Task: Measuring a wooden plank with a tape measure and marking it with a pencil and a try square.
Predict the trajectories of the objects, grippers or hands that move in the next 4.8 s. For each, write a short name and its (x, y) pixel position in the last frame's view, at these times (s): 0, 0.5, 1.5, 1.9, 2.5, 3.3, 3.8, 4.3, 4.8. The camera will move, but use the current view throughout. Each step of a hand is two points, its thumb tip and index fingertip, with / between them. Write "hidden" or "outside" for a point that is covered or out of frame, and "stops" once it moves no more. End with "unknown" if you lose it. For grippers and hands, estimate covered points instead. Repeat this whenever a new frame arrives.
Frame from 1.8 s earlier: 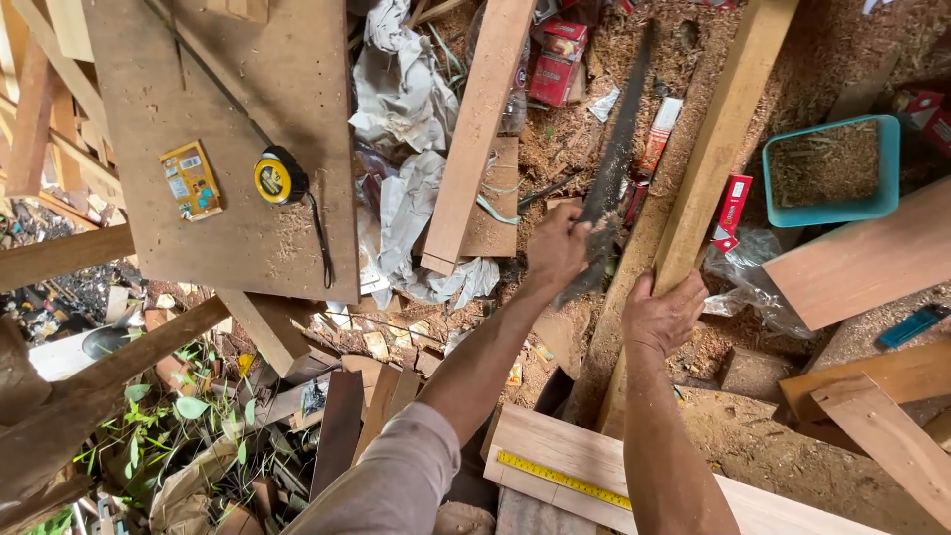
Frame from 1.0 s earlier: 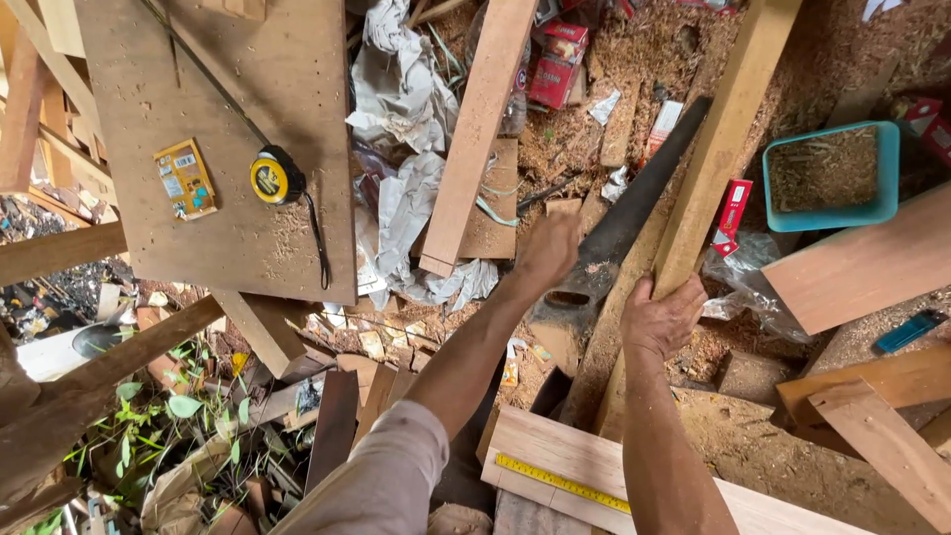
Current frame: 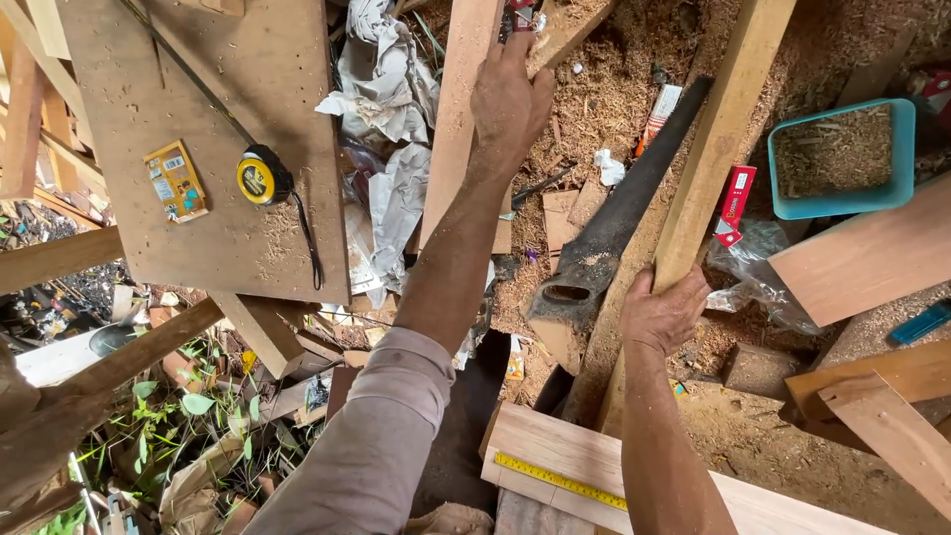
long yellowish wooden beam: (707, 163) (704, 166) (710, 161) (714, 157) (727, 147) (724, 171) (730, 169) (680, 166) (681, 140)
narrow pinkish plank: (456, 119) (456, 119) (456, 119) (444, 120) (646, 125) (649, 146) stops
small wood scrap: (569, 33) (572, 34) (576, 87) (578, 108) (578, 108) (578, 108) hidden hidden hidden
red cardboard packet: (519, 18) (519, 37) (519, 37) (519, 37) (519, 37) (519, 37) hidden hidden hidden
crumpled white paper: (389, 141) (389, 141) (389, 141) (389, 141) (389, 141) (418, 133) (559, 80) (516, 263) (516, 263)
thin plywood offcut: (501, 226) (501, 226) (501, 226) (501, 226) (501, 226) (461, 216) (558, 213) (590, 198) (590, 198)
clear plastic bottle with red label: (500, 65) (500, 65) (500, 65) (500, 65) (500, 65) (500, 65) (468, 33) (484, 18) (484, 18)
left hand: (539, 68)/(531, 39) (562, 122)/(611, 97) (555, 154)/(544, 126) (500, 171)/(446, 139) (628, 226)/(613, 180) (468, 172)/(432, 137) (531, 157)/(533, 102) (438, 108)/(436, 103) (413, 274)/(411, 293)
right hand: (652, 267)/(693, 268) (651, 269)/(691, 267) (647, 270)/(684, 270) (654, 267)/(687, 269) (653, 266)/(700, 268) (654, 265)/(712, 269) (659, 267)/(706, 275) (641, 272)/(673, 266) (643, 270)/(698, 257)

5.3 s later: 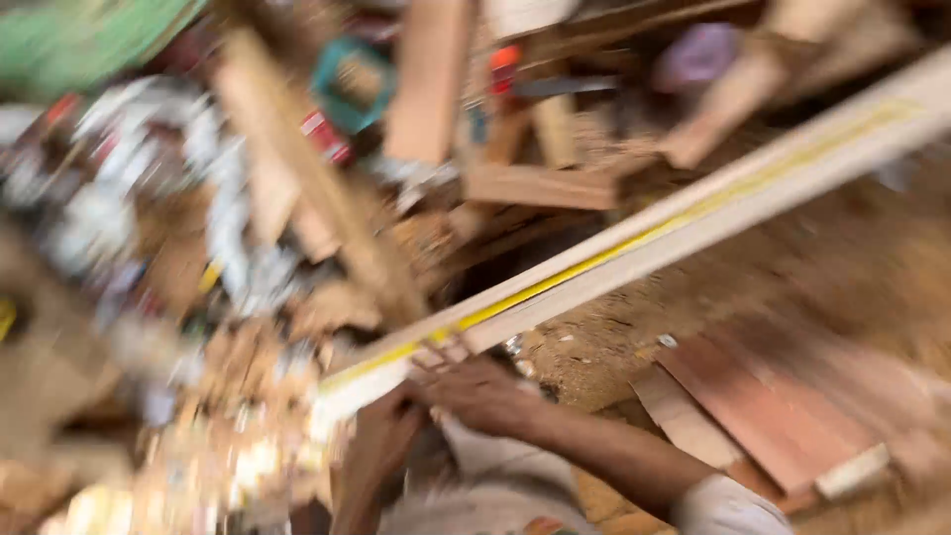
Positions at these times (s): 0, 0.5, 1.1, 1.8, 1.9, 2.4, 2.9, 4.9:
yellow measuring tape strip: (609, 256) (609, 256) (609, 256) (609, 256) (601, 250) (657, 220) (707, 203) (783, 161)
dark green pen: (375, 299) (603, 279) (662, 254) (735, 221) (717, 203) (732, 200) (853, 130) hidden
left hand: (420, 405)/(422, 396) (414, 453)/(409, 451) (498, 520)/(501, 518) (546, 397)/(537, 395) (570, 353)/(561, 350) (569, 273)/(555, 258) (589, 265)/(581, 266) (650, 240)/(633, 244)
right hand: (422, 391)/(409, 390) (593, 285)/(595, 279) (624, 413)/(620, 404) (723, 231)/(731, 213) (707, 213)/(714, 191) (734, 197)/(738, 196) (847, 131)/(847, 132) unknown

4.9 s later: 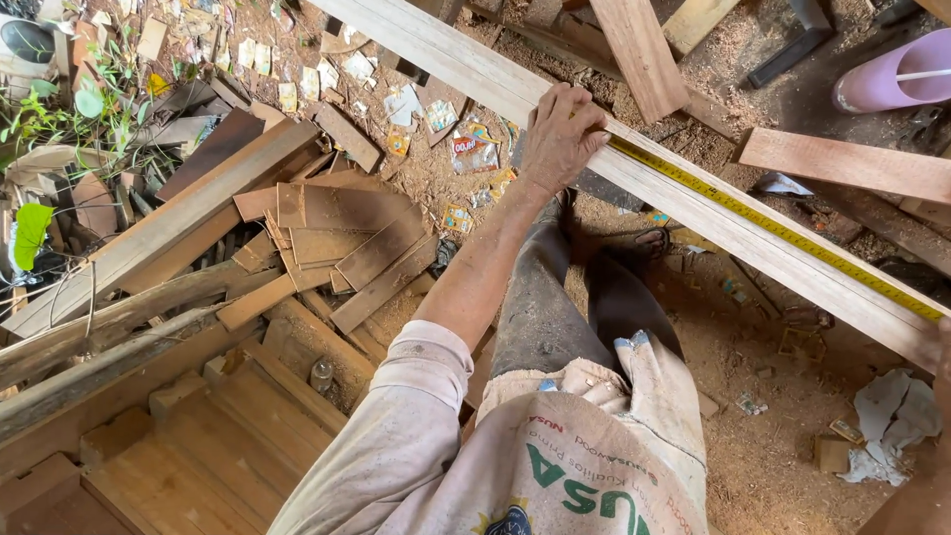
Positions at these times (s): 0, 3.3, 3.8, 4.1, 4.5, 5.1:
yellow measuring tape strip: (788, 235) (766, 234) (769, 231) (768, 232) (866, 295) (893, 306)

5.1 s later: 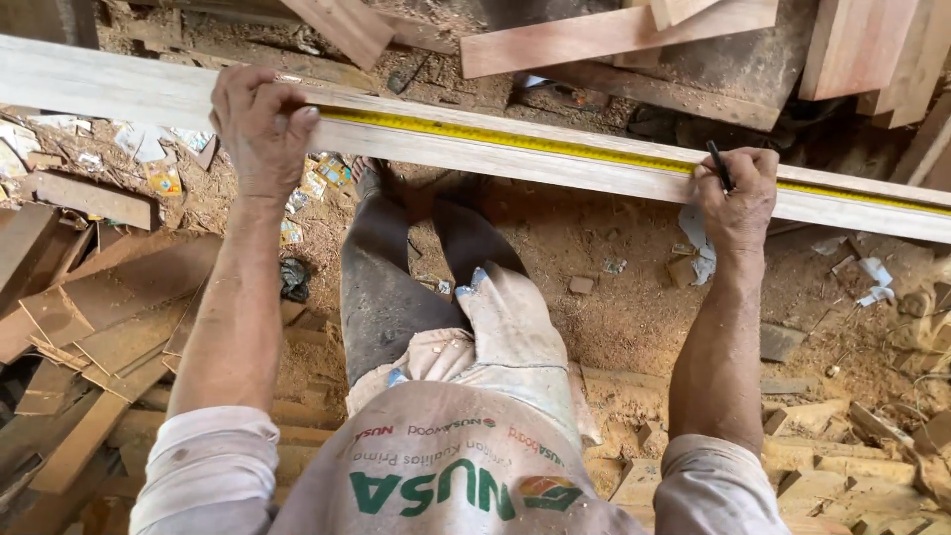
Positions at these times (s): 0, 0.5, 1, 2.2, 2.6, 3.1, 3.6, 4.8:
yellow measuring tape strip: (639, 159) (651, 164) (648, 165) (645, 165) (646, 164) (660, 170) (547, 163) (256, 158)
dark green pen: (721, 166) (728, 175) (739, 173) (743, 170) (744, 169) (738, 171) (649, 162) (271, 150)
left hand: (314, 107)/(295, 99) (326, 110)/(294, 96) (327, 103)/(297, 97) (327, 104)/(305, 96) (323, 104)/(304, 95) (317, 101)/(291, 95) (308, 127)/(307, 122) (138, 396)/(161, 354)
right hand: (711, 167)/(710, 162) (710, 174)/(716, 172) (716, 180)/(724, 170) (713, 183)/(725, 173) (712, 181)/(725, 172) (708, 184)/(720, 177) (622, 166)/(651, 136) (259, 160)/(280, 151)

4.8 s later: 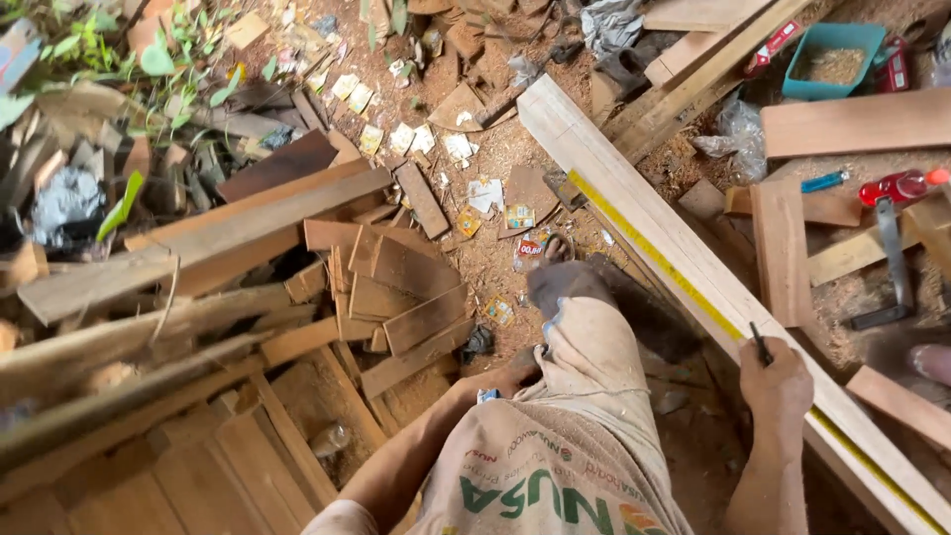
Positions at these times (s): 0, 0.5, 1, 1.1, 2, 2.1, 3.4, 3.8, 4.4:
yellow measuring tape strip: (739, 337) (699, 256) (677, 221) (673, 220) (646, 185) (645, 185) (634, 179) (632, 181) (626, 143)
dark green pen: (761, 345) (720, 270) (697, 253) (697, 249) (697, 241) (696, 243) hidden hidden hidden
left hand: (543, 400)/(556, 380) (480, 244)/(482, 255) (556, 111)/(567, 85) (560, 110)/(574, 94) (566, 99)/(566, 92) (567, 95)/(566, 91) (566, 90)/(567, 88) (566, 93)/(566, 88) (567, 100)/(568, 93)
right hand: (751, 345)/(757, 346) (715, 266)/(725, 268) (688, 248)/(700, 251) (685, 248)/(697, 248) (685, 232)/(690, 238) (683, 236)/(687, 244) (686, 246)/(679, 256) (686, 246)/(677, 257) unknown

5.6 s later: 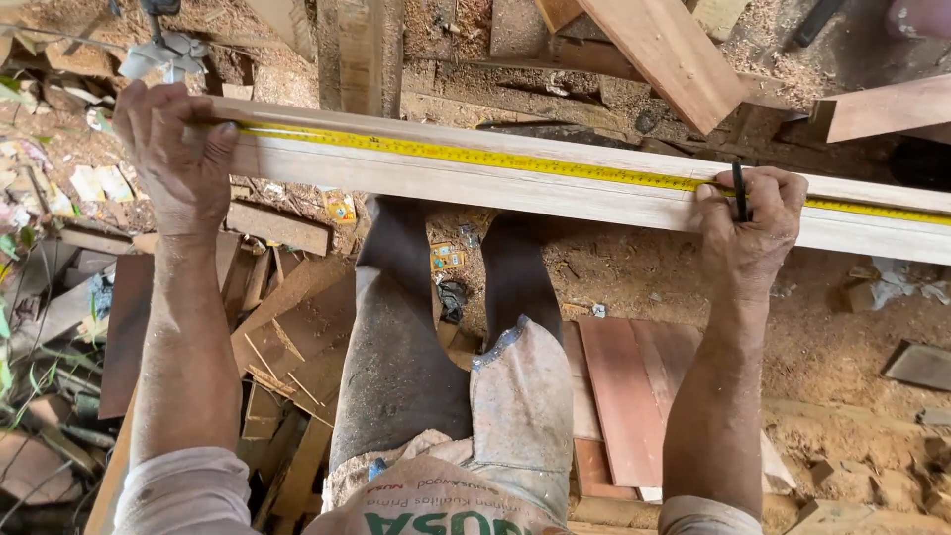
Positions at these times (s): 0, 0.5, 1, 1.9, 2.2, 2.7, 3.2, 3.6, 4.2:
yellow measuring tape strip: (609, 174) (624, 174) (692, 182) (695, 184) (693, 183) (697, 184) (698, 185) (698, 185) (694, 175)
dark green pen: (740, 192) (746, 181) (748, 178) (742, 250) (731, 243) stops
left hand: (227, 120)/(203, 104) (584, 159)/(572, 139) (684, 177)/(681, 164) (691, 177)/(681, 173) (689, 176)/(679, 172) (684, 172)/(684, 173) (684, 173)/(685, 173) (688, 171)/(684, 173) (684, 166)/(676, 160)
right hand: (715, 186)/(718, 181) (722, 190)/(730, 177) (721, 187)/(735, 175) (709, 221)/(724, 216) (704, 214)/(721, 214) stops

